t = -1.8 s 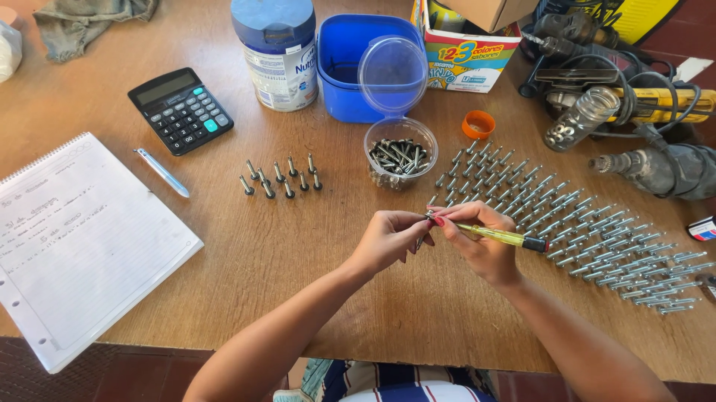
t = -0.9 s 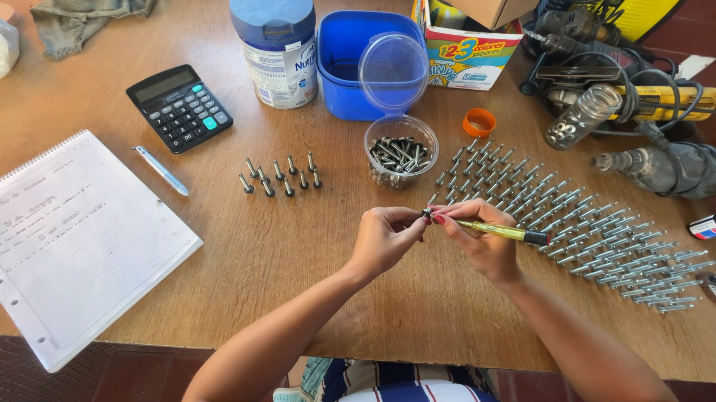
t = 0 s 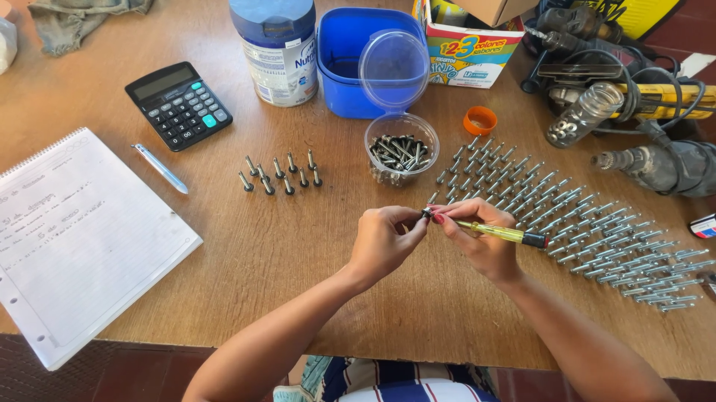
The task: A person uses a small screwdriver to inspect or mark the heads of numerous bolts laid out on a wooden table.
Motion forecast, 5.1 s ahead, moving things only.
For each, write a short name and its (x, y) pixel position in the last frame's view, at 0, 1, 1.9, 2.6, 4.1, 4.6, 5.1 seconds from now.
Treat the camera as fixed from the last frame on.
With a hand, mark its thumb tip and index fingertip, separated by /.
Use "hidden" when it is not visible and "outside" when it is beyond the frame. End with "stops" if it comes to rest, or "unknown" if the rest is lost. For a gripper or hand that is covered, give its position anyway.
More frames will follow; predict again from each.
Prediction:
left hand: (425, 223)/(427, 216) (426, 217)/(431, 226) (426, 220)/(430, 220) (428, 218)/(433, 216) (428, 218)/(431, 216) (432, 222)/(433, 218) (432, 218)/(441, 220)

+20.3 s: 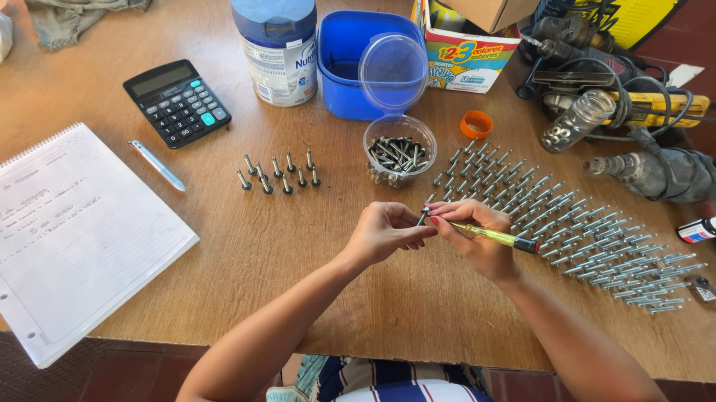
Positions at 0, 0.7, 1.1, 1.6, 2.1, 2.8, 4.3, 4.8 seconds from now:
small yellow screwdriver with black cap: (487, 233) (491, 226) (493, 228) (493, 229) (488, 235) (475, 246) (494, 220) (469, 240)
silver hex-head bolt with washer: (418, 224) (423, 222) (423, 222) (426, 220) (425, 228) (419, 227) (411, 200) (419, 201)
left hand: (435, 233)/(425, 230) (432, 222)/(432, 230) (434, 220)/(434, 230) (432, 217)/(440, 228) (433, 230)/(430, 230) (430, 234)/(426, 232) (416, 199)/(425, 207) (422, 200)/(427, 188)
right hand: (429, 219)/(441, 222) (435, 215)/(445, 217) (434, 217)/(443, 218) (435, 216)/(445, 218) (429, 221)/(440, 224) (423, 226)/(432, 229) (443, 201)/(450, 203) (430, 216)/(421, 212)

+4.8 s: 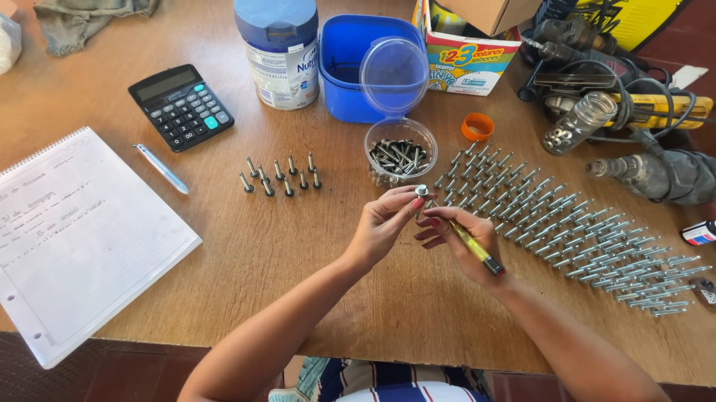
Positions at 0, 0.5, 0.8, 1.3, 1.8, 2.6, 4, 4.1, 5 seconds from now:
small yellow screwdriver with black cap: (470, 242) (467, 244) (450, 185) (397, 152) (325, 185) (452, 247) (487, 214) (487, 215) (488, 223)
silver hex-head bolt with washer: (420, 203) (430, 212) (413, 163) hidden hidden hidden hidden hidden hidden
silver hex-head bolt with black washer: (317, 180) (317, 180) (317, 180) (317, 180) (315, 177) (421, 201) (415, 211) (415, 212) (413, 219)
left hand: (423, 202)/(428, 190) (434, 217)/(435, 202) (428, 222)/(423, 210) (417, 229)/(420, 218) (429, 261)/(435, 249) (415, 198)/(427, 185) (417, 202)/(428, 207) (416, 202)/(428, 207) (419, 208)/(428, 214)
right hand: (431, 218)/(422, 214) (428, 224)/(423, 221) (421, 176)/(421, 173) (385, 152)/(387, 152) (311, 177)/(310, 174) (424, 215)/(428, 216) (435, 202)/(439, 196) (433, 205)/(437, 202) (434, 209)/(440, 209)

